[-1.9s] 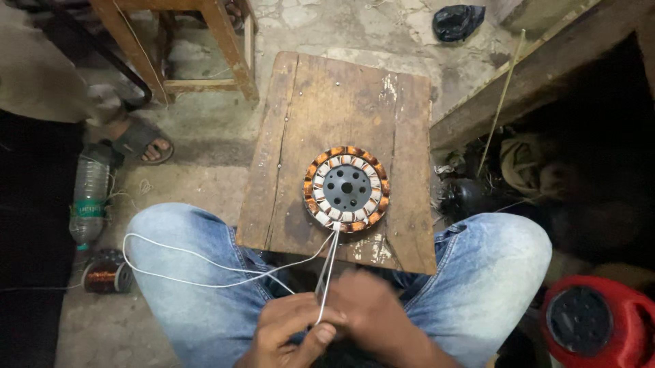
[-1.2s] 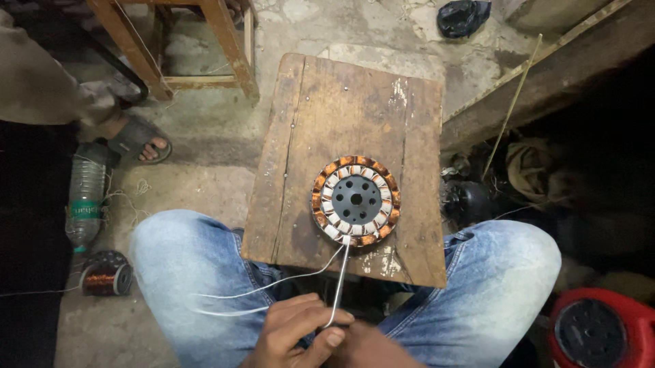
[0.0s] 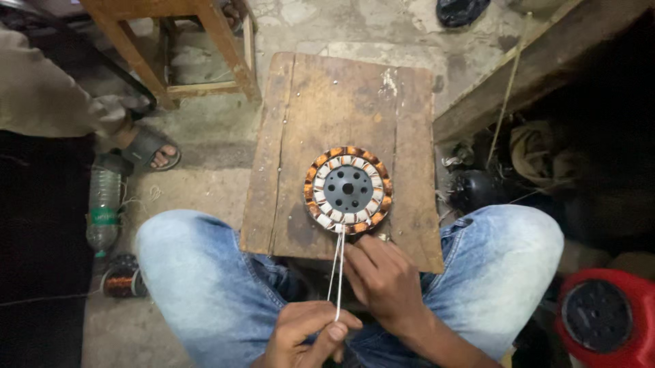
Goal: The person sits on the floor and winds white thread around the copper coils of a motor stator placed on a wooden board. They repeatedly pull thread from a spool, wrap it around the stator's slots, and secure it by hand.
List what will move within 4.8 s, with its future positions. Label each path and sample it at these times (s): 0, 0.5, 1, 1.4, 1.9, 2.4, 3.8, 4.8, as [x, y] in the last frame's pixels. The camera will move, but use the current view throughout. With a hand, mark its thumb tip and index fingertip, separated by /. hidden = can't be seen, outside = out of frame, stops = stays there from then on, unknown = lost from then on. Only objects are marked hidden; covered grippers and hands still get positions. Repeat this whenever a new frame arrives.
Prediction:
white thread: [339, 281] [345, 265] [342, 249] [336, 247] [340, 235] [342, 231] [344, 255] [351, 297]
left hand: [345, 328]/[352, 328] [337, 264]/[342, 251] [338, 267]/[343, 253] [314, 244]/[330, 217] [306, 239]/[311, 219] [322, 255]/[346, 229] [340, 247]/[342, 222] [353, 322]/[366, 300]
right hand: [342, 261]/[347, 249] [366, 337]/[374, 325] [349, 262]/[347, 245] [358, 248]/[346, 238] [351, 216]/[353, 209] [352, 205]/[356, 201] [347, 271]/[351, 263] [356, 347]/[358, 341]

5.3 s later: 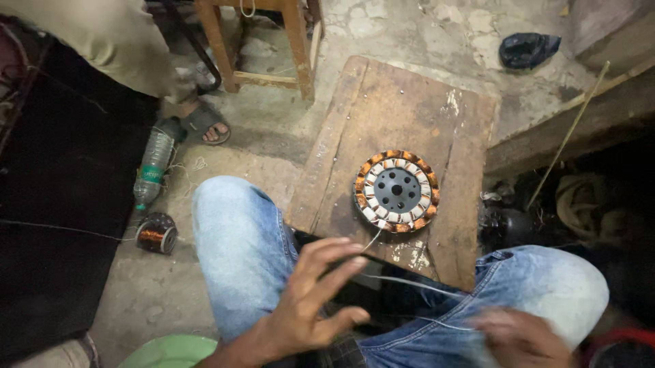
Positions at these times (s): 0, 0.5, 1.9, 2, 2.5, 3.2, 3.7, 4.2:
white thread: [409, 284] [369, 277] [383, 257] [383, 258] [373, 275] [342, 201] [347, 214] [411, 289]
left hand: [366, 316]/[360, 261] [286, 259]/[297, 266] [387, 274]/[390, 249] [361, 254]/[366, 255] [360, 269]/[353, 243] [200, 186]/[219, 228] [168, 231]/[191, 250] [369, 239]/[367, 220]
right hand: [468, 324]/[460, 320] [478, 311]/[473, 296] [401, 268]/[402, 254] [413, 261]/[419, 246] [432, 243]/[437, 234] [512, 205]/[518, 199] [529, 203]/[537, 188] [423, 269]/[416, 253]

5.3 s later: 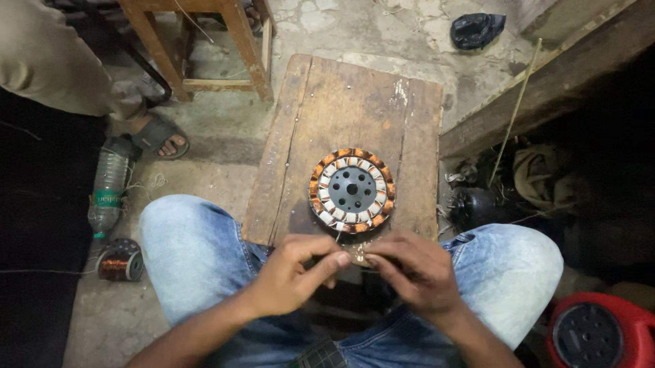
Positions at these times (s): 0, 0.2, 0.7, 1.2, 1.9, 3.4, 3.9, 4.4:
white thread: [353, 260] [358, 262] [361, 262] [362, 265] [361, 265] [353, 250] [347, 231] [342, 245]
left hand: [341, 260]/[338, 270] [342, 251]/[349, 265] [339, 247]/[322, 243] [329, 243]/[320, 241] [330, 243]/[320, 239] [321, 239]/[318, 223] [332, 258]/[348, 240] [333, 271]/[338, 254]
right hand: [373, 260]/[372, 247] [374, 248]/[377, 240] [378, 219]/[378, 210] [377, 214]/[379, 208] [368, 225]/[375, 218] [359, 221]/[358, 212] [355, 223]/[354, 212] [341, 282]/[341, 274]

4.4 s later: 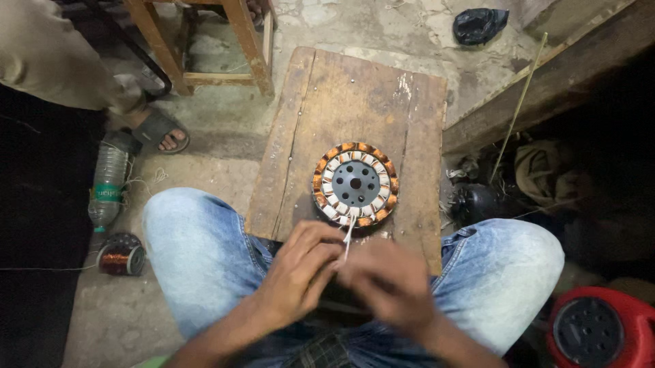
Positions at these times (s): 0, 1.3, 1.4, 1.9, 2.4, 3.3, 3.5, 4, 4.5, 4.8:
white thread: [348, 240] [328, 269] [336, 274] [332, 272] [338, 276] [337, 276] [334, 276] [329, 270] [342, 270] [344, 268]
left hand: [338, 266]/[344, 249] [340, 327]/[344, 326] [342, 341]/[344, 336] [330, 323]/[336, 326] [332, 339]/[335, 334] [323, 345]/[331, 333] [322, 342]/[335, 344] [321, 343]/[330, 325] [339, 311]/[352, 300] [345, 302]/[357, 286]
right hand: [347, 277]/[347, 269] [355, 250]/[367, 238] [353, 256]/[358, 249] [362, 276]/[371, 269] [355, 338]/[353, 331] [346, 339]/[342, 331] [351, 285]/[365, 281] [341, 344]/[330, 334] [352, 281]/[345, 248] [354, 275]/[351, 249]

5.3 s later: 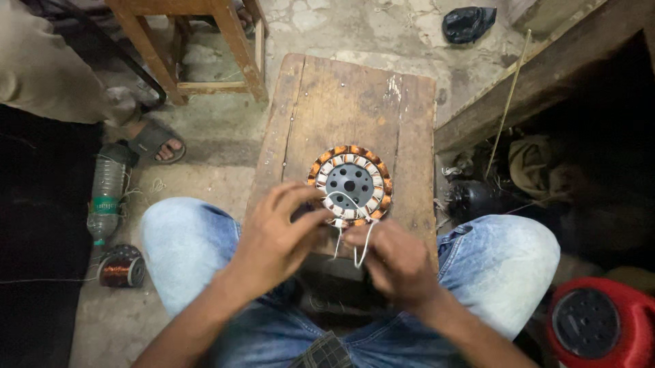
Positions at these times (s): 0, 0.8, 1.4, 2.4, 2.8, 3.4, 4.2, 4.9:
white thread: [360, 230] [342, 210] [341, 223] [344, 284] [335, 267] [353, 300] [298, 256] [293, 218]
left hand: [321, 234]/[330, 208] [326, 237]/[344, 214] [324, 239]/[345, 216] [333, 244]/[342, 217] [330, 234]/[342, 215] [338, 314]/[338, 299] [169, 262]/[197, 264] [220, 198]/[240, 198]
right hand: [361, 248]/[352, 238] [357, 199]/[356, 189] [330, 284]/[339, 279] [359, 356]/[362, 345] [353, 318]/[342, 326] [435, 297]/[427, 309] [445, 252]/[443, 240] [421, 229]/[424, 214]

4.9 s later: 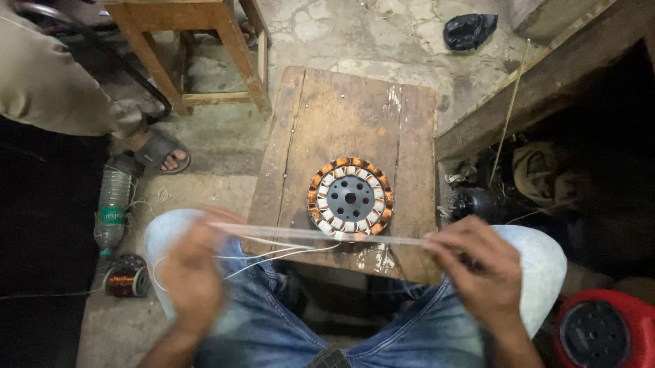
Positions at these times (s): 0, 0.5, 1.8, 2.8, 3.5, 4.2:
white thread: [292, 238] [233, 252] [228, 251] [227, 252] [222, 249] [220, 250]
left hand: [217, 220]/[237, 219] [346, 258]/[344, 258] [362, 279]/[361, 249] [345, 268]/[343, 249] [338, 252]/[334, 246] [329, 244]/[330, 246]
right hand: [423, 247]/[425, 232] [374, 247]/[376, 230] [369, 269]/[367, 257] [394, 247]/[385, 235] [370, 255]/[373, 242] [369, 253]/[373, 245]

